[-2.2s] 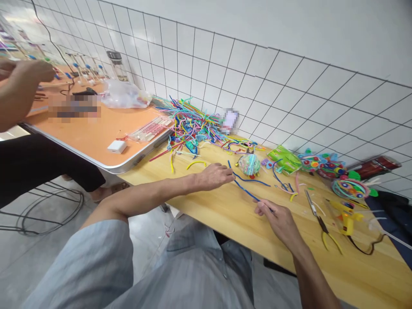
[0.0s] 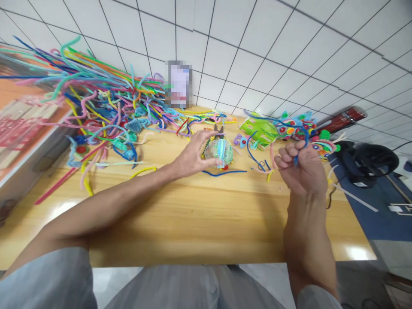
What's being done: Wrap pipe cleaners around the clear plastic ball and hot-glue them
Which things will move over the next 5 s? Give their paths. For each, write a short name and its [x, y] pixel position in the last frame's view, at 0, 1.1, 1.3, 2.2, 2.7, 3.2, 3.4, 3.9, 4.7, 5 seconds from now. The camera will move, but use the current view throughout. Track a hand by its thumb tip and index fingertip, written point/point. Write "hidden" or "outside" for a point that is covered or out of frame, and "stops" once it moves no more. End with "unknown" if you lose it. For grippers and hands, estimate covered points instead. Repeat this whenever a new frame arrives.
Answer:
dark blue pipe cleaner: [303, 133] [236, 116] [240, 114] [258, 136] [258, 141] [264, 137] [258, 140] [261, 138] [252, 134] [253, 135]
left hand: [223, 163]/[219, 134] [220, 167]/[222, 140] [222, 170]/[221, 138] [225, 172]/[223, 178] [221, 168]/[221, 174] [224, 168]/[225, 171] [224, 167]/[224, 172] [225, 170]/[223, 171] [221, 169]/[222, 143] [220, 167]/[222, 144]
right hand: [298, 149]/[293, 151] [230, 150]/[234, 150] [234, 150]/[237, 148] [231, 157]/[232, 161] [229, 159]/[232, 161] [231, 158]/[233, 159] [229, 160]/[230, 162] [231, 159]/[231, 162] [227, 152]/[225, 152] [226, 152]/[226, 153]

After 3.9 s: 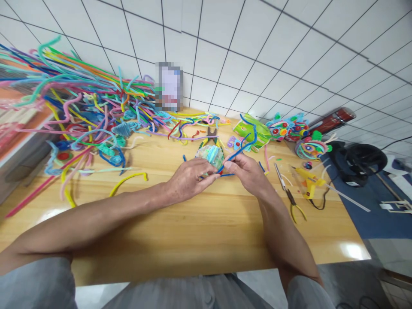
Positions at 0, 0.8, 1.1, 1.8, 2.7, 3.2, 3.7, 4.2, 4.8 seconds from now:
dark blue pipe cleaner: [252, 142] [244, 137] [245, 138] [238, 144] [232, 141] [230, 143] [227, 141] [223, 143] [225, 146]
left hand: [217, 175]/[215, 175] [214, 173]/[214, 147] [212, 171]/[214, 147] [210, 168]/[214, 149] [209, 169]/[213, 149] [209, 167]/[212, 151] [209, 170]/[212, 151] [210, 171]/[210, 149] [211, 171]/[213, 148]
right hand: [223, 163]/[224, 166] [219, 155]/[218, 155] [218, 156]/[218, 157] [215, 158]/[215, 155] [213, 159]/[216, 148] [211, 160]/[215, 148] [215, 155]/[216, 150] [209, 161]/[212, 153] [211, 158]/[216, 154]

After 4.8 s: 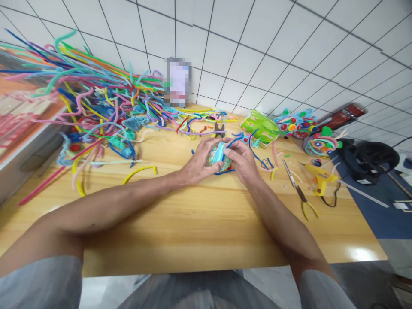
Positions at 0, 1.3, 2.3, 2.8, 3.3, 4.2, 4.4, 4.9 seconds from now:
left hand: [221, 164]/[224, 141] [221, 163]/[221, 146] [221, 166]/[227, 144] [222, 164]/[225, 148] [221, 163]/[224, 147] [223, 165]/[225, 145] [222, 164]/[225, 146] [224, 166]/[226, 149]

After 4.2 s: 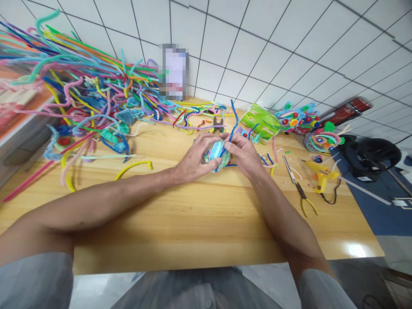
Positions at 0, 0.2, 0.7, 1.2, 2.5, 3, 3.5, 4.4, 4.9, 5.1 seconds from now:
dark blue pipe cleaner: [235, 126] [236, 131] [236, 133] [236, 132] [239, 139] [238, 137] [237, 138] [238, 137] [234, 138] [233, 138]
left hand: [220, 160]/[223, 139] [220, 159]/[223, 140] [221, 162]/[224, 144] [222, 160]/[224, 138] [222, 166]/[223, 147] [222, 165]/[226, 152] [220, 163]/[225, 152] [222, 161]/[220, 144] [220, 165]/[221, 144] [222, 161]/[218, 140]
right hand: [223, 143]/[225, 144] [224, 143]/[222, 142] [220, 146]/[222, 146] [221, 146]/[225, 145] [220, 152]/[224, 153] [224, 147]/[227, 149] [224, 147]/[227, 148] [221, 150]/[225, 149] [220, 150]/[226, 147] [219, 152]/[225, 149]

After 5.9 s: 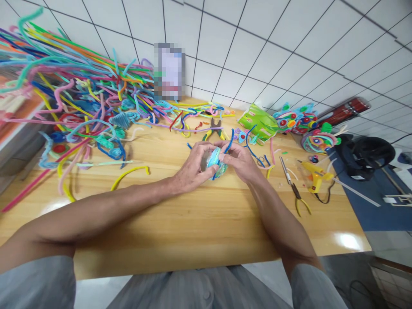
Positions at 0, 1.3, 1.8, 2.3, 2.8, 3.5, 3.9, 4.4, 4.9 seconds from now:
dark blue pipe cleaner: [228, 148] [228, 149] [227, 149] [223, 153] [221, 156] [218, 158] [218, 158] [219, 157] [216, 160]
left hand: [218, 169]/[217, 150] [217, 166]/[215, 151] [217, 164]/[215, 149] [219, 169]/[219, 152] [215, 163]/[217, 154] [216, 160]/[214, 149] [215, 164]/[214, 150] [220, 160]/[215, 145] [216, 163]/[214, 145]

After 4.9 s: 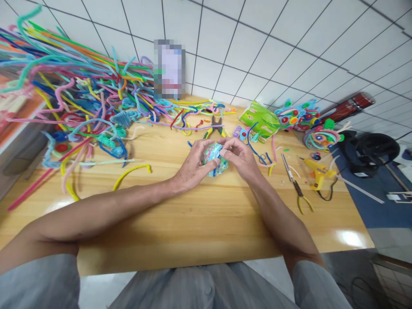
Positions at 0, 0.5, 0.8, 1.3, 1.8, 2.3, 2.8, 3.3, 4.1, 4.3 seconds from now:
left hand: [218, 161]/[216, 143] [216, 160]/[215, 148] [216, 159]/[214, 148] [216, 163]/[214, 147] [217, 162]/[215, 148] [216, 164]/[218, 149] [215, 167]/[217, 148] [216, 167]/[216, 149] [218, 167]/[218, 153] [219, 169]/[219, 152]
right hand: [218, 152]/[224, 153] [219, 151]/[222, 152] [223, 153]/[222, 151] [221, 154]/[221, 155] [219, 156]/[221, 153] [217, 157]/[215, 145] [216, 161]/[215, 147] [226, 156]/[228, 147] [219, 160]/[225, 151] [223, 162]/[227, 151]

